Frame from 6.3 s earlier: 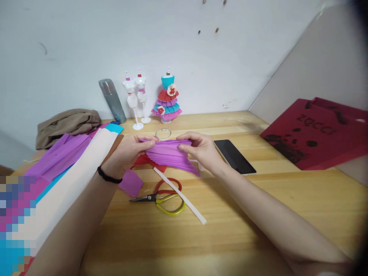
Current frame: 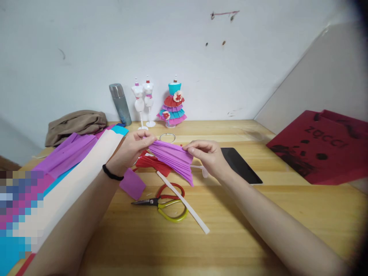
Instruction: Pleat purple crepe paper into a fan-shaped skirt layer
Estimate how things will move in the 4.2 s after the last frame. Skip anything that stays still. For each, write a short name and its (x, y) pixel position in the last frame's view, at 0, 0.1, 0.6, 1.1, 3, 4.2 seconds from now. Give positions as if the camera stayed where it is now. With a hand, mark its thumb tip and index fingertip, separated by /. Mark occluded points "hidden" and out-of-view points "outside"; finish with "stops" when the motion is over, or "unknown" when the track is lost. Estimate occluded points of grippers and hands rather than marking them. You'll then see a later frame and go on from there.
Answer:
pleated purple crepe paper: (171, 156) (171, 157) (171, 154) (170, 154) (173, 167) (174, 160)
left hand: (156, 138)/(156, 141) (159, 142)/(155, 142) (162, 144)/(159, 132) (162, 146)/(160, 127) (168, 158)/(165, 165) (163, 150)/(162, 154)
right hand: (186, 149)/(185, 151) (185, 150)/(185, 152) (183, 150)/(184, 149) (183, 150)/(184, 150) (181, 160)/(178, 161) (185, 151)/(186, 154)

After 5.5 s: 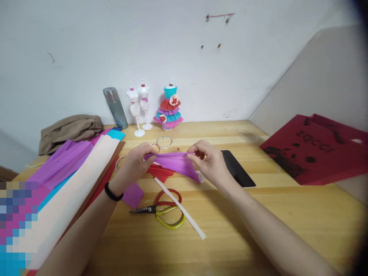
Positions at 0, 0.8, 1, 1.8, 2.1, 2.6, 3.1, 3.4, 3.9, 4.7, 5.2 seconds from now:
pleated purple crepe paper: (172, 162) (171, 160) (172, 157) (173, 146) (173, 146) (173, 151) (172, 153) (172, 154) (172, 154) (173, 153) (173, 156)
left hand: (155, 155)/(158, 157) (153, 153)/(153, 156) (155, 152)/(155, 154) (156, 149)/(152, 148) (156, 149)/(152, 149) (156, 151)/(152, 151) (159, 152)/(153, 154) (159, 151)/(152, 149) (158, 152)/(159, 151) (165, 160)/(162, 149) (160, 155)/(163, 152)
right hand: (189, 154)/(190, 156) (187, 151)/(190, 156) (187, 147)/(191, 151) (193, 150)/(196, 151) (192, 150)/(196, 152) (191, 151)/(194, 155) (189, 151)/(195, 154) (189, 152)/(193, 151) (188, 155)/(187, 152) (187, 155)/(189, 150) (187, 154)/(190, 149)

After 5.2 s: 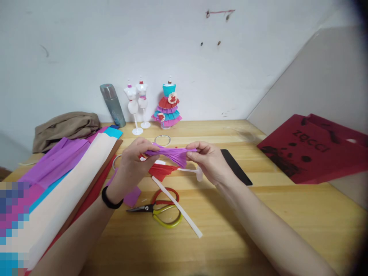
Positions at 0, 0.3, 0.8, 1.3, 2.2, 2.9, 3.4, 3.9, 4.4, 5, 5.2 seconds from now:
pleated purple crepe paper: (171, 155) (171, 158) (172, 162) (172, 163) (171, 165) (169, 165) (170, 165) (170, 164) (174, 164) stops
left hand: (158, 153)/(161, 151) (157, 155)/(158, 156) (164, 164)/(166, 148) (165, 160)/(167, 157) (161, 157)/(159, 164) (151, 143)/(156, 149) (143, 140)/(159, 151) (160, 159)/(158, 162) (158, 153)/(158, 152) (155, 154)/(154, 147) (156, 156)/(155, 149)
right hand: (185, 153)/(188, 148) (185, 153)/(187, 151) (186, 155)/(189, 156) (185, 157)/(187, 158) (181, 159)/(183, 161) (183, 159)/(184, 160) (184, 158)/(185, 157) (182, 157)/(184, 157) (185, 154)/(184, 150) (188, 160)/(184, 153) (193, 157)/(185, 153)

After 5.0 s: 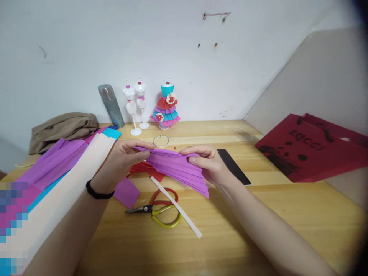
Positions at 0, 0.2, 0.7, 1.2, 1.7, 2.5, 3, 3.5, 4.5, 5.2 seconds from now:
pleated purple crepe paper: (174, 165) (173, 165) (171, 163) (169, 161) (169, 160) (168, 160) stops
left hand: (153, 154)/(153, 147) (154, 155)/(153, 149) (156, 154)/(155, 151) (158, 155)/(153, 148) (161, 156)/(154, 148) (160, 155)/(154, 148) (158, 153)/(154, 148) (157, 152)/(155, 148) (155, 151)/(153, 146) (154, 151)/(152, 146)
right hand: (187, 159)/(183, 153) (191, 156)/(184, 153) (182, 157)/(183, 153) (180, 161)/(180, 151) (180, 159)/(181, 149) (180, 157)/(180, 149) (181, 155)/(180, 149) (181, 151)/(180, 150) (178, 161)/(177, 150) (177, 163)/(175, 151)

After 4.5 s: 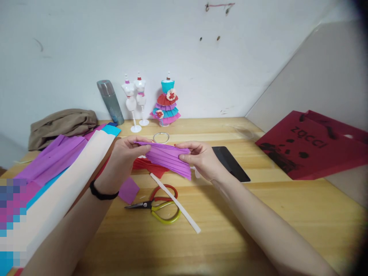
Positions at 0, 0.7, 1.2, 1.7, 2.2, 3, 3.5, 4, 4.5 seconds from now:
pleated purple crepe paper: (166, 157) (165, 157) (165, 157) (165, 157) (165, 156) (165, 157) (167, 160) (172, 165) (171, 165)
left hand: (155, 147)/(153, 142) (154, 147)/(152, 143) (154, 148)/(152, 143) (154, 147)/(152, 142) (155, 147)/(153, 144) (154, 148)/(153, 144) (155, 148)/(156, 148) (170, 162)/(166, 165) (162, 157)/(156, 166)
right hand: (177, 158)/(177, 147) (176, 159)/(175, 148) (178, 153)/(176, 148) (176, 160)/(175, 148) (177, 156)/(176, 147) (178, 152)/(177, 151) (181, 151)/(181, 153) (178, 156)/(175, 158) (177, 157)/(175, 157)

